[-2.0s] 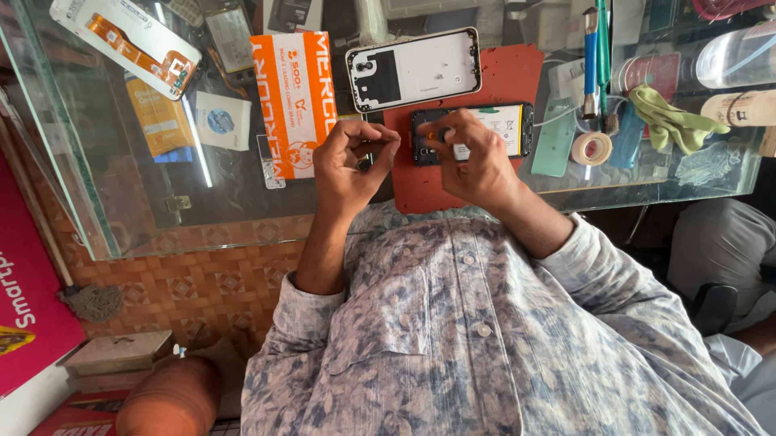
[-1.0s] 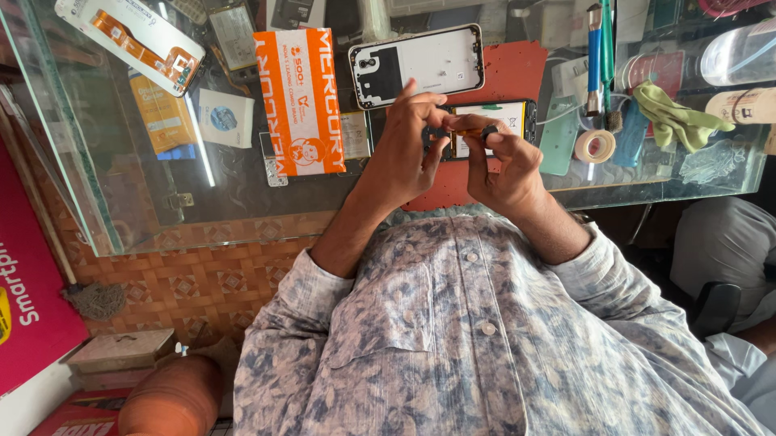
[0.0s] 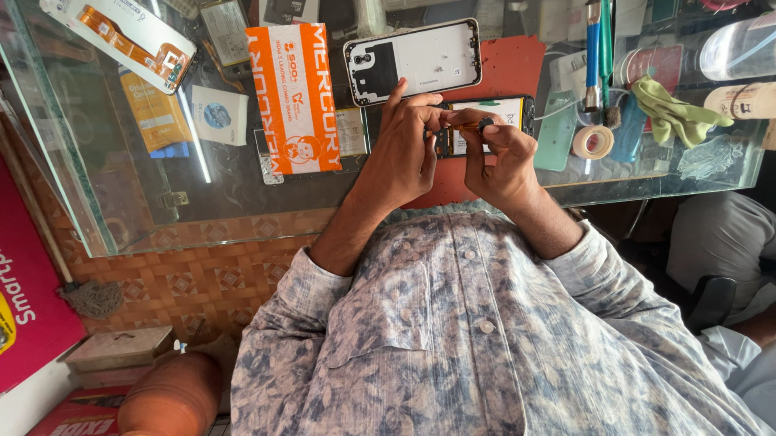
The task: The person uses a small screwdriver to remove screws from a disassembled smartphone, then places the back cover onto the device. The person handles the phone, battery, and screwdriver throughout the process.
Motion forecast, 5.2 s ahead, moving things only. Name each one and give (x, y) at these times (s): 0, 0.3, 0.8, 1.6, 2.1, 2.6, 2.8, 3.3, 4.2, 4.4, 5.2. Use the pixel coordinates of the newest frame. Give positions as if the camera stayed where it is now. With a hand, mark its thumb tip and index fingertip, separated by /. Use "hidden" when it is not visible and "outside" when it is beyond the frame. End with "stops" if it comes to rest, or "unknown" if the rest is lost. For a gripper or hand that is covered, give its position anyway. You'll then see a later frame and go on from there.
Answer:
small orange screwdriver: (467, 126) (465, 125) (452, 130) (458, 126) (465, 121) (487, 134) (483, 137) (465, 124) (473, 98) (470, 99) (464, 93)
left hand: (432, 134)/(434, 118) (426, 137)/(433, 111) (438, 75)/(432, 68) (414, 106)/(408, 108) (420, 141)/(410, 130) (432, 141)/(405, 131) (433, 141)/(405, 129) (444, 127)/(422, 112) (420, 118)/(434, 103) (421, 118)/(438, 87) (435, 67)/(434, 59)
right hand: (467, 128)/(488, 130) (463, 129)/(483, 122) (440, 140)/(477, 122) (439, 128)/(481, 115) (438, 118)/(483, 99) (466, 136)/(522, 130) (461, 141)/(517, 134) (461, 126)/(481, 118) (469, 108)/(494, 95) (461, 102)/(491, 87) (455, 102)/(485, 82)

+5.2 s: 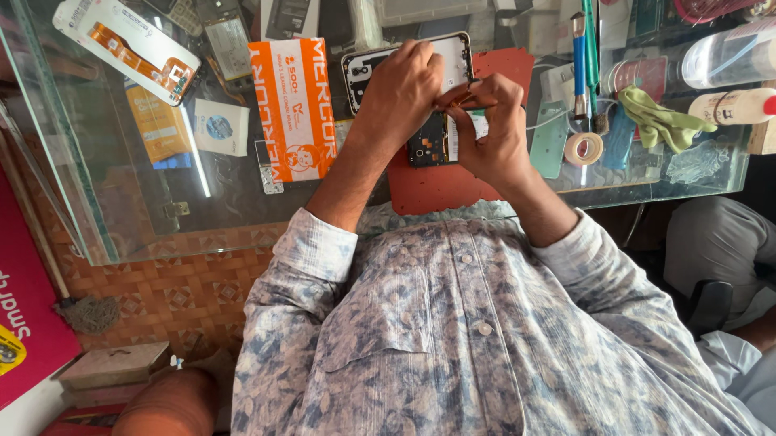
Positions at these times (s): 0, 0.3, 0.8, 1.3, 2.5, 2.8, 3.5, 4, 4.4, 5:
small orange screwdriver: (458, 102) (460, 100) (458, 98) (469, 105) (428, 107) (429, 106) (426, 104) (427, 105) (422, 104) (502, 88)
left hand: (430, 76)/(429, 69) (413, 89)/(405, 87) (401, 131)/(393, 125) (405, 140)/(375, 132) (392, 120)/(389, 106) (387, 123)/(389, 99) (433, 166)/(387, 108) (434, 163)/(384, 108) (430, 160)/(388, 105) (427, 124)/(415, 100)
right hand: (449, 110)/(479, 91) (445, 103)/(481, 80) (443, 97)/(477, 77) (453, 111)/(499, 94) (433, 114)/(443, 107) (430, 115)/(441, 109) (417, 105)/(432, 91) (412, 103)/(435, 89) (412, 109)/(426, 90) (479, 95)/(549, 77)

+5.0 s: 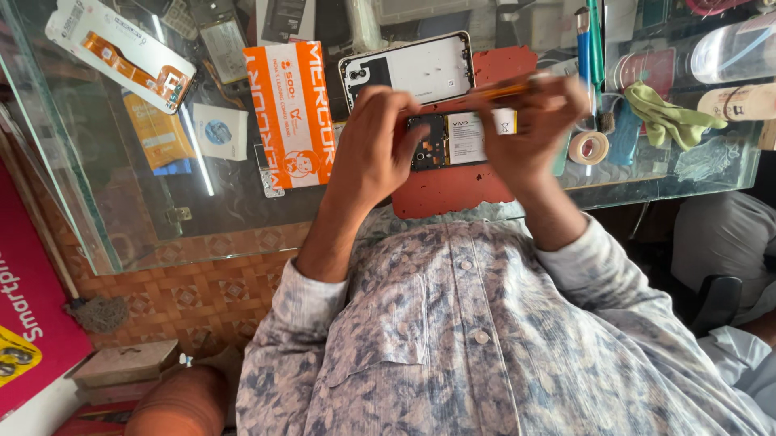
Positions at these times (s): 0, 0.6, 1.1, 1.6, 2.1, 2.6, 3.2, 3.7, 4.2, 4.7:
small orange screwdriver: (500, 92) (596, 153) (608, 166) (577, 192) (572, 189) (560, 127) (544, 115) (545, 111) (541, 111) (522, 112)
left hand: (425, 130)/(412, 107) (452, 69)/(449, 78) (460, 116)/(454, 113) (511, 179)/(492, 163) (516, 177)/(500, 159) (517, 136)/(514, 115) (492, 124)/(510, 109) (518, 169)/(510, 119) (508, 160)/(515, 123) (503, 158)/(511, 124)
right hand: (477, 99)/(546, 81) (562, 151)/(630, 154) (571, 162)/(650, 171) (540, 185)/(623, 201) (537, 189)/(611, 199) (545, 134)/(593, 127) (536, 123)/(571, 113) (523, 108)/(572, 96) (526, 106)/(557, 99) (517, 116)/(540, 105)

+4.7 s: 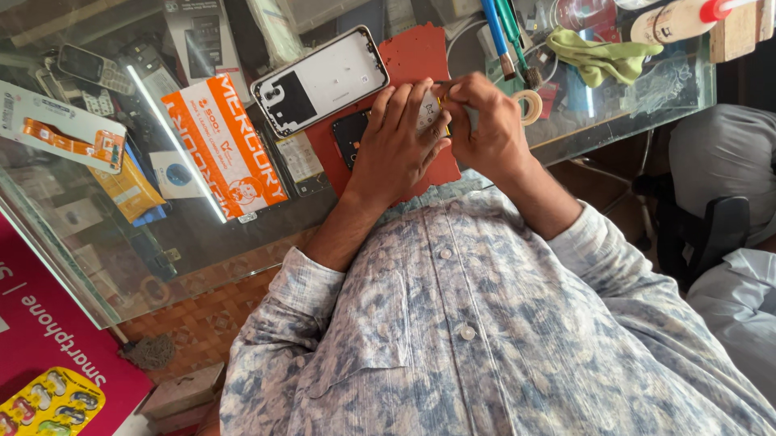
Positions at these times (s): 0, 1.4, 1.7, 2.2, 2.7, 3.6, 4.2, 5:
small orange screwdriver: (446, 94) (458, 91) (514, 67) (564, 88) (559, 99) (494, 175) (476, 183) (437, 135)
left hand: (449, 143)/(446, 106) (450, 146)/(442, 105) (432, 154)/(431, 114) (335, 113)/(332, 97) (341, 82)/(335, 76) (418, 169)/(398, 160) (433, 178)/(410, 178) (406, 144)/(410, 125)
right hand: (446, 98)/(457, 85) (447, 93)/(479, 79) (490, 75)/(557, 56) (533, 90)/(611, 85) (529, 101)/(604, 96) (463, 173)/(534, 175) (449, 182)/(513, 187) (438, 137)/(456, 126)

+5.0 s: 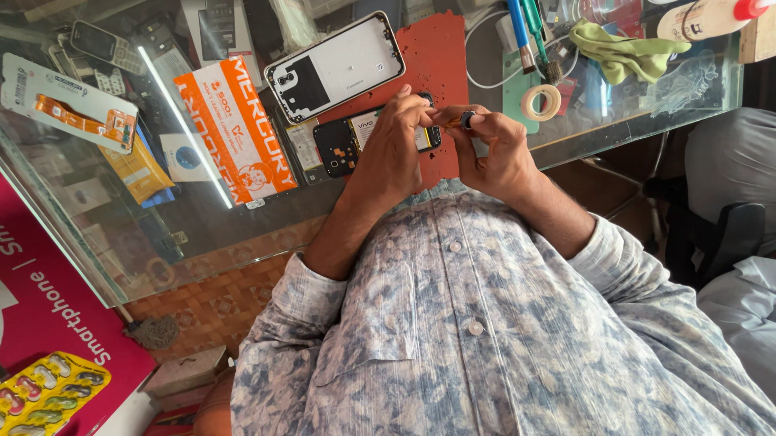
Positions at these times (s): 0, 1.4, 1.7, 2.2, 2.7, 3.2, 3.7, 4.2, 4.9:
small orange screwdriver: (453, 122) (446, 118) (442, 121) (442, 119) (445, 121) (444, 122) (561, 62) (560, 73) (458, 173)
black smartphone with exposed battery: (376, 137) (376, 137) (376, 137) (376, 137) (376, 137) (376, 137) (375, 132) (372, 121) (363, 119)
left hand: (420, 132)/(426, 112) (433, 147)/(433, 107) (433, 147)/(429, 113) (433, 149)/(432, 109) (433, 145)/(434, 105) (436, 147)/(431, 106) (432, 154)/(435, 109) (402, 166)/(394, 116) (283, 86)/(300, 26)
right hand: (453, 125)/(475, 113) (434, 123)/(449, 117) (426, 124)/(448, 116) (441, 125)/(451, 117) (434, 124)/(452, 119) (443, 128)/(460, 120) (534, 65)/(615, 47) (536, 84)/(606, 59) (457, 179)/(454, 163)

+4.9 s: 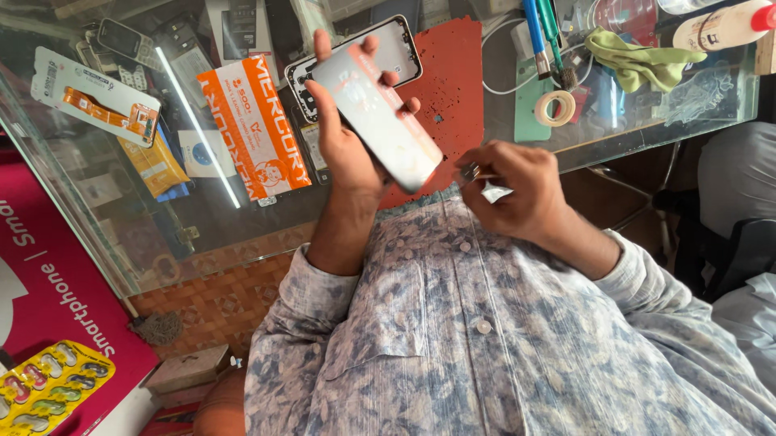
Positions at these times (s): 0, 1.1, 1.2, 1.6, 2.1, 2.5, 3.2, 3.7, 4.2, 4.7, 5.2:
small orange screwdriver: (470, 173) (437, 229) (435, 233) (435, 240) (431, 242) (431, 240) (495, 221) (524, 202) (494, 225) (471, 211) (438, 244)
black smartphone with exposed battery: (377, 119) (390, 130) (392, 131) (394, 133) (399, 124) (401, 120) (387, 121) (416, 126) (412, 120) (420, 130) (420, 125)
left hand: (302, 85)/(320, 27) (379, 138)/(329, 118) (369, 148)/(329, 122) (314, 187)/(330, 128) (302, 162)/(328, 111) (304, 160)/(331, 108) (258, 119)/(311, 61) (302, 91)/(372, 47) (294, 101)/(362, 52) (311, 111)/(391, 60) (309, 113)/(379, 66)
right hand: (469, 179)/(467, 164) (443, 207)/(418, 164) (441, 210)/(417, 170) (435, 214)/(415, 179) (437, 212)/(414, 177) (439, 216)/(415, 171) (502, 193)/(471, 153) (527, 173)/(500, 111) (502, 209)/(466, 144) (480, 196)/(454, 117) (444, 229)/(404, 170)

